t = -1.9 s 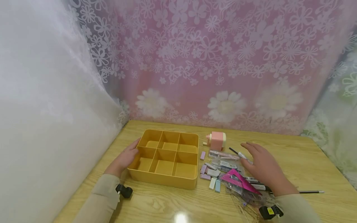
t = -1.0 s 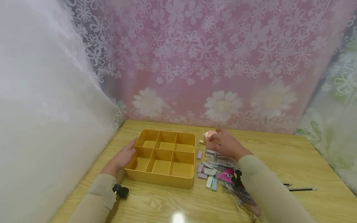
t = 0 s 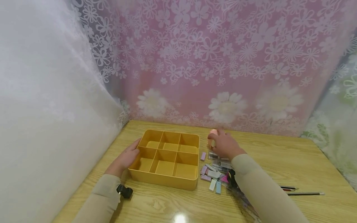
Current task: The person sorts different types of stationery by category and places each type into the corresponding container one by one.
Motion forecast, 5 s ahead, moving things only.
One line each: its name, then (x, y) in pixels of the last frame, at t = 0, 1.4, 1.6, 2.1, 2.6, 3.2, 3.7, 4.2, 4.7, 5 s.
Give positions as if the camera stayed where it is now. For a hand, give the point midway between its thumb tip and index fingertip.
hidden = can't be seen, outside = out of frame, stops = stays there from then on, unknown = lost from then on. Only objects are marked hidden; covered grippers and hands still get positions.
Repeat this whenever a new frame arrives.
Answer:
pink and cream pencil sharpener: (213, 139) (211, 127) (202, 126) (165, 141) (142, 152) (144, 160) (145, 163) stops
right hand: (213, 142) (209, 126) (201, 125) (164, 142) (143, 152) (143, 161) (144, 165) (151, 162) (185, 139) (205, 138)

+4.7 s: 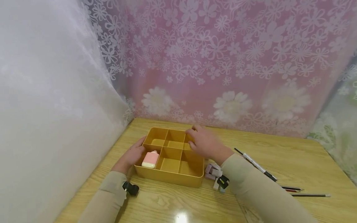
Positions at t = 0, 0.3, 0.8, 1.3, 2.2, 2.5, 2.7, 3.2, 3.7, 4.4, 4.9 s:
clear case with pink compass: (227, 156) (227, 156) (221, 156) (222, 156) (222, 143) (220, 141) (219, 138) (208, 129) (178, 124) (158, 136) (160, 135)
right hand: (190, 137) (210, 137) (217, 149) (216, 152) (217, 137) (217, 131) (217, 126) (206, 116) (181, 112) (161, 127) (167, 128)

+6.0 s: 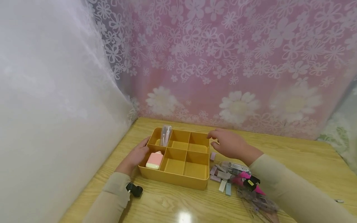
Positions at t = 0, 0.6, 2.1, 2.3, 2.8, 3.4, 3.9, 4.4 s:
clear case with gray compass: (238, 168) (238, 168) (231, 167) (232, 165) (237, 158) (225, 147) (204, 134) (174, 129)
right hand: (212, 141) (226, 157) (227, 162) (230, 159) (234, 148) (227, 135) (205, 122) (176, 117)

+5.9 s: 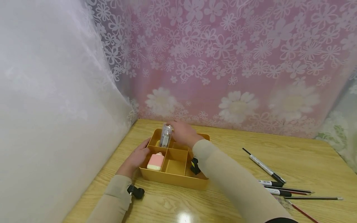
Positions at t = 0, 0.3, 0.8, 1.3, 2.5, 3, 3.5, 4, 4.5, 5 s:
white marker with black cap: (267, 169) (267, 169) hidden hidden (265, 169) (263, 168) (258, 161) (255, 154) (231, 135) (202, 125)
right hand: (173, 128) (180, 131) (200, 136) (230, 142) (273, 176) (273, 176) (268, 163) (256, 148) (235, 130) (207, 119)

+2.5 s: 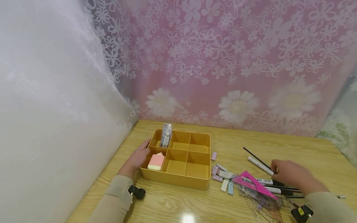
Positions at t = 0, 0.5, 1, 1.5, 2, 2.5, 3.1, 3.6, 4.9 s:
white marker with black cap: (265, 168) (264, 167) (258, 160) (255, 153) (231, 134) (201, 125) (186, 136) (187, 141) (184, 140)
right hand: (274, 174) (274, 174) (269, 162) (256, 147) (235, 129) (206, 119) (189, 128) (188, 136) (213, 136)

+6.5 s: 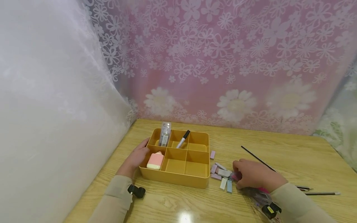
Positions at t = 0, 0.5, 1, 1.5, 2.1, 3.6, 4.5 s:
magenta triangle ruler: (248, 182) (242, 171) (237, 160) (241, 161) stops
white marker with black cap: hidden hidden (249, 170) (254, 171) (254, 171) (255, 172) (252, 149)
right hand: (240, 181) (238, 175) (240, 161) (234, 148) (227, 144) (271, 169) (251, 145)

